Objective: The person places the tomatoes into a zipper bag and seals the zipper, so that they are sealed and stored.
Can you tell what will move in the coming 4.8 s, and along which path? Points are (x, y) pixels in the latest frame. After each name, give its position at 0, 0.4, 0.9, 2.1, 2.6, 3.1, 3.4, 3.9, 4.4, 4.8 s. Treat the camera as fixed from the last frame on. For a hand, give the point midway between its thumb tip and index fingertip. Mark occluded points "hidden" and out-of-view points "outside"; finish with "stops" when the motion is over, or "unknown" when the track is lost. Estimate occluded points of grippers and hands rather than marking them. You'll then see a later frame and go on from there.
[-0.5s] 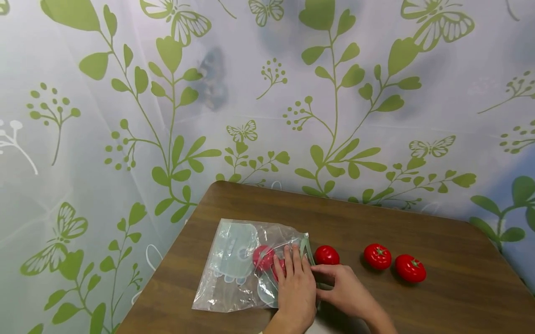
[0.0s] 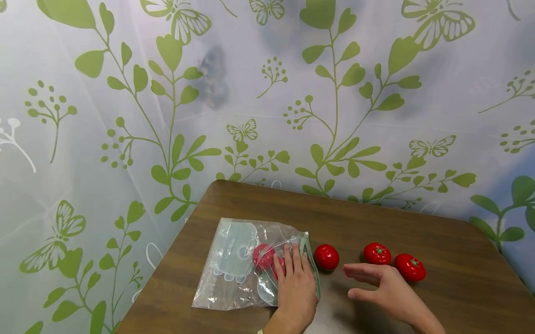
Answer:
red tomato: (326, 257) (326, 257) (326, 257) (326, 257) (326, 257) (326, 257) (326, 256) (330, 255) (342, 261) (347, 266)
right hand: (351, 280) (378, 278) (383, 277) (352, 261) (340, 256) (335, 256) (335, 256) (339, 255) (352, 261) (356, 266)

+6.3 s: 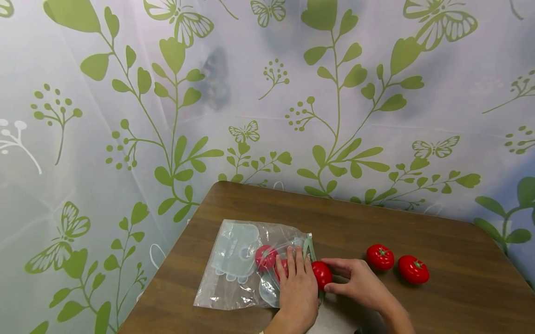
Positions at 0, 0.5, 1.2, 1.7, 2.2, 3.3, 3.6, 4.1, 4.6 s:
red tomato: (319, 275) (316, 275) (310, 273) (301, 270) (299, 269) (290, 269) stops
right hand: (327, 274) (321, 275) (315, 273) (312, 272) (312, 272) (311, 274) (316, 278) (338, 285) (387, 284)

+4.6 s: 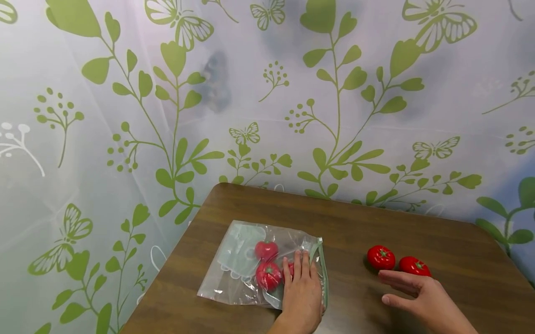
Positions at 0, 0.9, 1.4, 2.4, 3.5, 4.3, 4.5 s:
right hand: (388, 285) (440, 287) (450, 288) (443, 281) (424, 269) (427, 282) (422, 280)

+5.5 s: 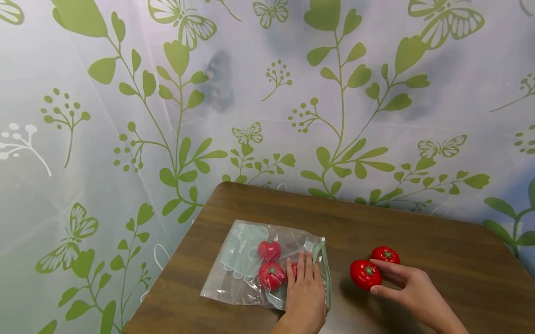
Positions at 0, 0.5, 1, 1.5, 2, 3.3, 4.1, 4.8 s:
red tomato: (365, 274) (340, 281) (329, 285) (325, 283) (320, 282) (301, 278) (292, 274) (292, 273)
right hand: (376, 276) (350, 281) (337, 286) (331, 285) (325, 283) (318, 281) (316, 280) (348, 283)

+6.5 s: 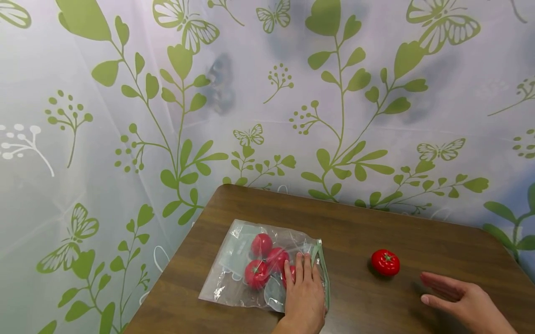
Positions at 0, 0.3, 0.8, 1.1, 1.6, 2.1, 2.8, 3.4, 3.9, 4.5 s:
red tomato: (385, 263) (385, 263) (385, 263) (385, 263) (382, 262) (382, 269) (346, 268) (324, 266) (315, 263) (308, 260)
right hand: (425, 285) (417, 277) (405, 268) (398, 265) (393, 264) (393, 271) (355, 269) (331, 267) (322, 265) (319, 263)

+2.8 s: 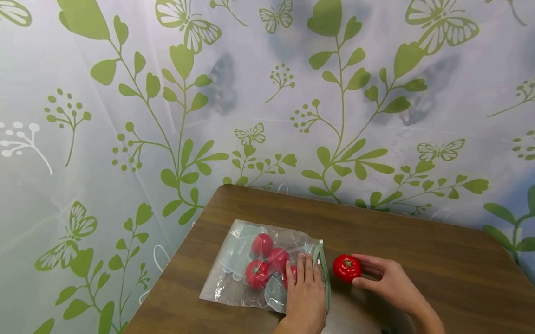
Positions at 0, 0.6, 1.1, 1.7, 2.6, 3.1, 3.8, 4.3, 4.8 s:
red tomato: (347, 268) (325, 266) (316, 263) (308, 260) (298, 259) stops
left hand: (328, 291) (326, 290) (327, 290) (326, 288) (325, 287) (333, 287) (328, 251) (329, 228) (330, 236)
right hand: (356, 269) (332, 267) (323, 265) (319, 263) (314, 263) (327, 257) (352, 284) (336, 323) (306, 328)

